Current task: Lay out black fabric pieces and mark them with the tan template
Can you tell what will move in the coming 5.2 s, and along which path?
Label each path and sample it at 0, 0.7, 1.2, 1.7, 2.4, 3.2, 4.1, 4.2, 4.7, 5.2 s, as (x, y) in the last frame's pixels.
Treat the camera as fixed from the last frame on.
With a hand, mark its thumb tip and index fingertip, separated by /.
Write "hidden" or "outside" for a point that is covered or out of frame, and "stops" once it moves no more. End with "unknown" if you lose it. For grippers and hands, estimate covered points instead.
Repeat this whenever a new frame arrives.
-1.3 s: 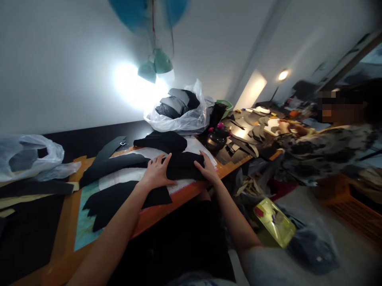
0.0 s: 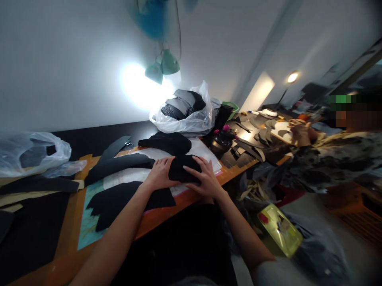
single black fabric piece: hidden hidden hidden hidden hidden (184, 163) (183, 163) (183, 164) (203, 139) hidden
right hand: (188, 182)/(187, 165) (190, 178)/(187, 173) (200, 177)/(204, 165) (195, 174)/(205, 151) (197, 163)/(198, 152) (185, 168)/(185, 170) (185, 164)/(185, 167) (188, 163)/(187, 166) (213, 140)/(210, 140) (198, 151)/(193, 154)

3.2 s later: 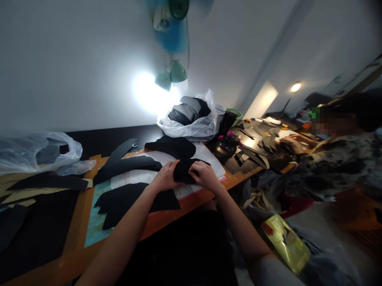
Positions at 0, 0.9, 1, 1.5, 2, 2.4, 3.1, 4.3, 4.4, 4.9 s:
stack of black fabric pieces: (186, 171) (185, 171) (186, 171) (193, 173) (193, 172) (193, 173) (187, 172) (192, 173) stops
single black fabric piece: (189, 167) (188, 167) (188, 167) (208, 144) hidden hidden hidden hidden hidden hidden
right hand: (190, 172)/(190, 174) (190, 168)/(190, 171) (193, 166)/(192, 170) (218, 145)/(214, 146) (203, 155)/(197, 159) (204, 161)/(198, 161) (188, 173)/(190, 157) (197, 186)/(200, 158) (197, 185)/(199, 158) (195, 182)/(199, 157)

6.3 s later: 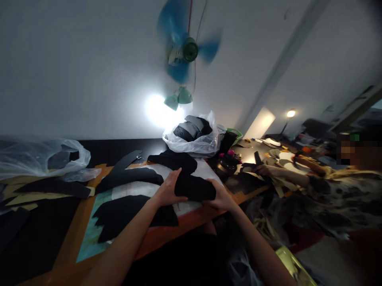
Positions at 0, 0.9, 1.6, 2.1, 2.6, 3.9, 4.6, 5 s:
stack of black fabric pieces: (195, 188) (188, 129) stops
left hand: (185, 197)/(181, 169) (182, 184)/(182, 177) (182, 184)/(183, 180) (182, 183)/(183, 182) (181, 182)/(183, 183) (180, 165)/(180, 160) (179, 147)/(173, 151) (182, 140)/(179, 142)
right hand: (204, 200)/(205, 180) (183, 130)/(197, 122) (182, 132)/(189, 120) (184, 130)/(192, 122) (180, 137)/(189, 125) (186, 137)/(184, 130) stops

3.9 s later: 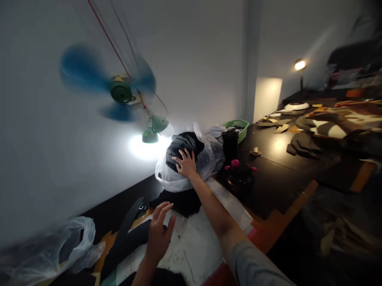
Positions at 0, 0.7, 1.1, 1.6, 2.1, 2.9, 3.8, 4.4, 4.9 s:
stack of curved black fabric pieces: (180, 202) (180, 202) (180, 202) (180, 202) (180, 202) (185, 201) (185, 204) (179, 215) (188, 165)
left hand: (173, 214)/(174, 204) (171, 183)/(168, 189) (177, 169)/(175, 172) (180, 161)/(178, 162) (179, 163)/(177, 163) (173, 210)/(180, 185) (174, 215)/(178, 183) (165, 228)/(172, 193) (176, 178)/(177, 149)

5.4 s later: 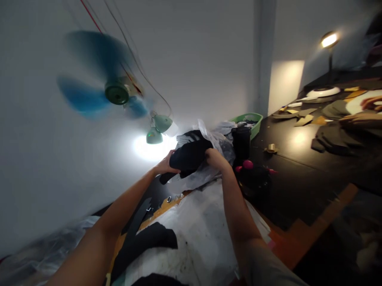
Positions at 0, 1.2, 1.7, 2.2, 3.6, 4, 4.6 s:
stack of curved black fabric pieces: (189, 157) (184, 148) (172, 164) (170, 168) hidden hidden hidden
white plastic bag of fabric pieces: (204, 165) (204, 165) (196, 158) (188, 157) (175, 169) (190, 170) (188, 164)
right hand: (207, 152)/(203, 151) (189, 150)/(194, 138) (174, 165)/(180, 152) (173, 169)/(180, 155) unknown

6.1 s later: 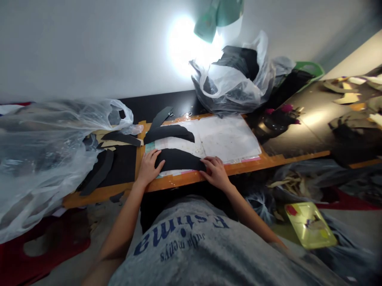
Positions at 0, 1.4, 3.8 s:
left hand: (163, 160)/(161, 152) (135, 144)/(141, 140) unknown
right hand: (201, 170)/(201, 160) (193, 163)/(193, 152) (192, 159)/(190, 166)

